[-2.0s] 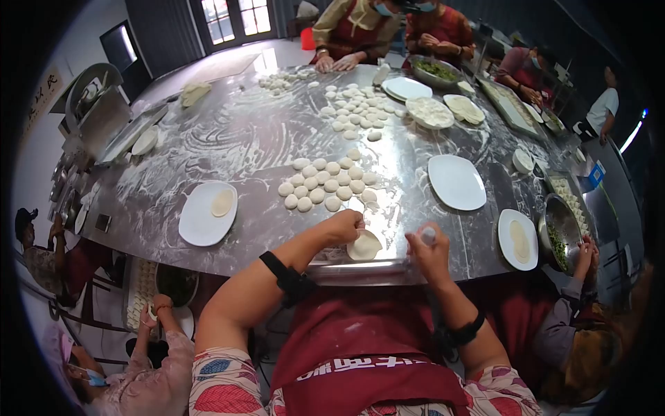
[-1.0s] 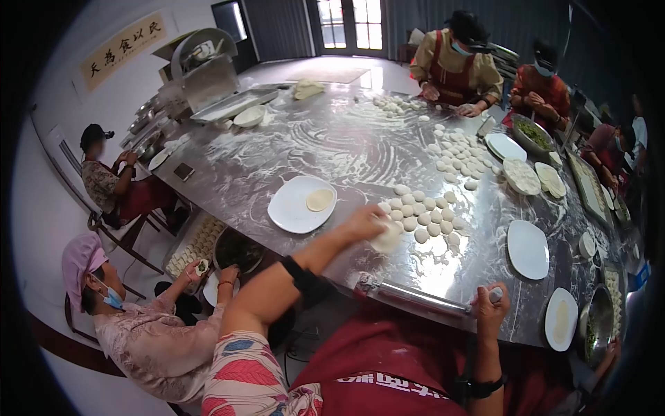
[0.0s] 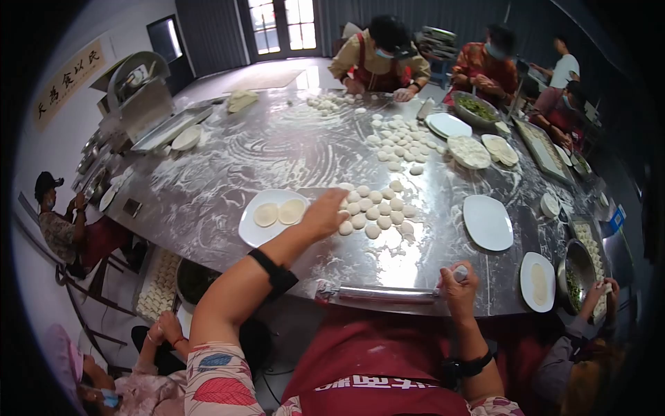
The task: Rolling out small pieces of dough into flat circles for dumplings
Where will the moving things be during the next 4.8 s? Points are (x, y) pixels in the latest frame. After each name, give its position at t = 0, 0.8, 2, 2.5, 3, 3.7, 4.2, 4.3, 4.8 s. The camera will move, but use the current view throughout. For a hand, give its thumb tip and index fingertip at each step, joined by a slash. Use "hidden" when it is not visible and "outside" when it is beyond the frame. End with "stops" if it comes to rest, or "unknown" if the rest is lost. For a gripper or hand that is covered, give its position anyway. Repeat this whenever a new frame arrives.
metal rolling pin with handle: (388, 295) (394, 294) (401, 284) (404, 280) (400, 290) (402, 274) (400, 275) (397, 289) (395, 299)
small dough piece: hidden (407, 248) (398, 274) (404, 271) (401, 276) (401, 266) (405, 267) (402, 275) (400, 276)
left hand: (346, 215)/(344, 193) (399, 243)/(399, 235) (397, 273)/(398, 269) (403, 267)/(401, 263) (399, 270)/(398, 265) (399, 267)/(398, 263) (401, 268)/(397, 264) (398, 270)/(395, 265) (394, 269)/(394, 264)
right hand: (443, 268)/(450, 273) (443, 270)/(450, 274) (438, 252)/(446, 256) (437, 244)/(444, 250) (440, 262)/(448, 267) (432, 235)/(438, 239) (432, 235)/(439, 241) (440, 259)/(448, 263) (443, 272)/(449, 277)

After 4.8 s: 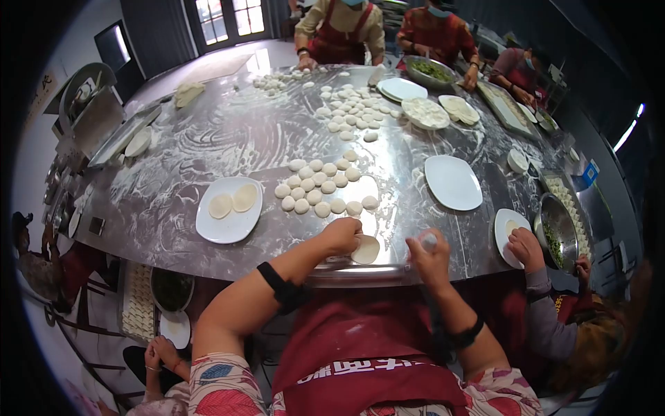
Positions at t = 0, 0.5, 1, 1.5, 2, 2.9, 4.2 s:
small dough piece: (365, 249) (364, 247) (363, 249) (362, 247) (367, 247) (236, 213) (236, 213)
small dough piece: (370, 203) (370, 203) (370, 203) (370, 203) (370, 203) (370, 203) (344, 231)
left hand: (357, 242)/(357, 237) (358, 243)/(358, 237) (360, 240)/(360, 236) (355, 237)/(353, 235) (363, 246)/(357, 240) (299, 205)/(302, 188) (347, 232)/(346, 230)
right hand: (409, 239)/(416, 243) (409, 240)/(417, 244) (406, 238)/(415, 242) (409, 242)/(417, 246) (407, 232)/(415, 234) (410, 236)/(419, 241) (408, 220)/(414, 226)

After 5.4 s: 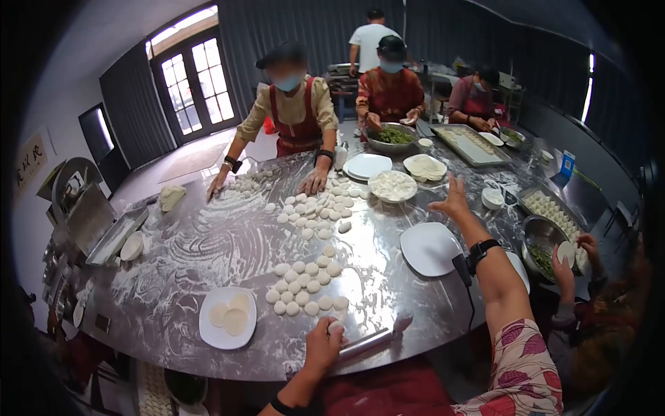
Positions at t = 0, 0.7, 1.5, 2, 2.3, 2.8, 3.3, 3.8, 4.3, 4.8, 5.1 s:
small dough piece: (336, 328) (337, 317) (339, 326) (345, 328) (341, 326) (347, 330) (346, 331) (348, 332) (347, 331) (347, 331) (350, 336)
left hand: (341, 329)/(338, 324) (337, 317)/(332, 310) (340, 326)/(337, 321) (348, 327)/(345, 324) (343, 323)/(338, 318) (349, 329)/(346, 323) stops
right hand: (431, 208)/(451, 171) (219, 349)/(156, 315) (387, 317)/(389, 315) (394, 317)/(399, 317) (387, 314)/(395, 313) (387, 313)/(394, 314) (386, 314)/(393, 313) (438, 233)/(446, 212) (411, 263)/(402, 264) (386, 312)/(388, 303) (391, 317)/(396, 309)

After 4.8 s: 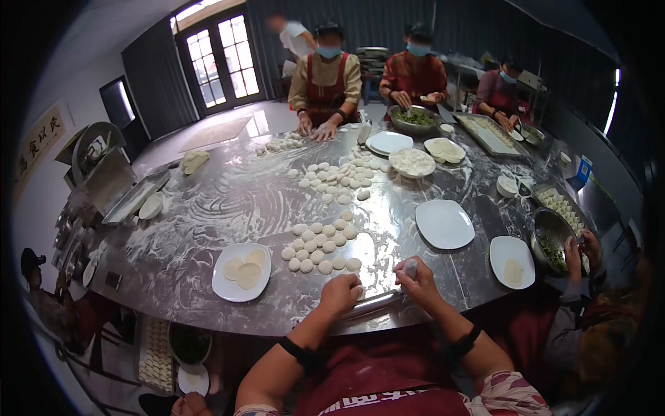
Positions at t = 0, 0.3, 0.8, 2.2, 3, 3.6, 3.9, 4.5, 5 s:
small dough piece: (357, 291) (360, 296) (364, 297) (366, 290) (369, 289) (370, 285) (368, 293) (370, 288) (367, 285)
right hand: (397, 274)/(399, 265) (402, 280)/(407, 272) (400, 276)/(407, 267) (401, 271)/(410, 254) (406, 283)/(411, 276) (392, 260)/(399, 251) (404, 281)/(411, 272) (393, 263)/(404, 249) (388, 254)/(397, 247)

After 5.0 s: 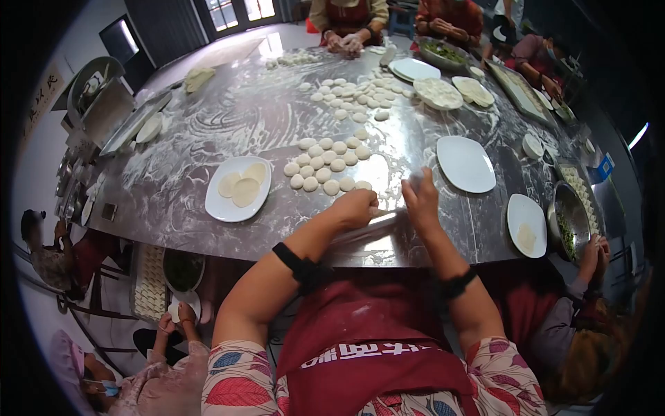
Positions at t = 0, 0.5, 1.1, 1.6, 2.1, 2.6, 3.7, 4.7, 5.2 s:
metal rolling pin with handle: (369, 226) (367, 225) (373, 229) (367, 235) (357, 245) (363, 245) (376, 231) (371, 244) (373, 229)
small dough piece: (376, 214) (375, 213) (381, 214) (379, 216) (242, 189) (234, 187) stops
small dough piece: (363, 187) (363, 187) (363, 187) (363, 187) (363, 187) (365, 183) (373, 220) (377, 228) (375, 215)
left hand: (370, 211)/(372, 207) (373, 212)/(370, 209) (376, 214)/(374, 211) (374, 219)/(369, 211) (228, 175)/(218, 173) (359, 191)/(366, 184) (374, 221)/(373, 217) (370, 222)/(368, 219) (374, 215)/(370, 211)
right hand: (405, 182)/(417, 176) (402, 178)/(413, 171) (409, 190)/(423, 181) (414, 193)/(421, 185) (418, 212)/(427, 208) (417, 210)/(423, 208) (410, 191)/(420, 190) (415, 211)/(428, 206) (409, 187)/(422, 182)

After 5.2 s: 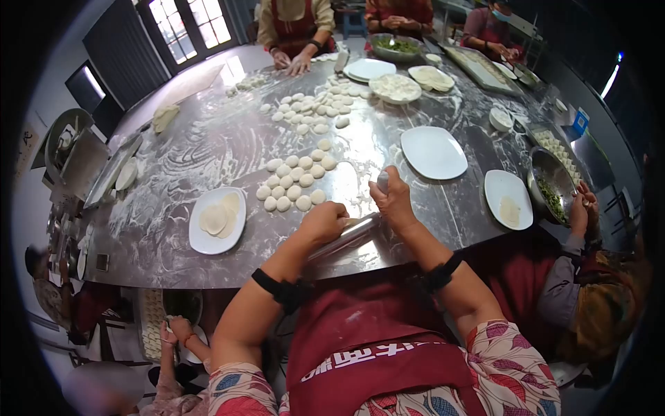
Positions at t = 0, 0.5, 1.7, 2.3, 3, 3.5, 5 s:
metal rolling pin with handle: (348, 236) (355, 260) (349, 249) (348, 230) (349, 256) (349, 253) (367, 253)
small dough piece: (350, 222) (362, 204) (355, 229) (355, 214) (352, 234) (351, 232) hidden
left hand: (348, 222)/(344, 219) (354, 198)/(350, 196) (349, 228)/(344, 226) (353, 218)/(348, 218) (350, 223)/(345, 219) (345, 220)/(344, 220) (306, 210)/(307, 182)
right hand: (375, 188)/(387, 180) (394, 226)/(405, 222) (386, 206)/(396, 197) (368, 178)/(379, 170) (391, 218)/(402, 209) (388, 210)/(401, 203) (387, 216)/(402, 202)

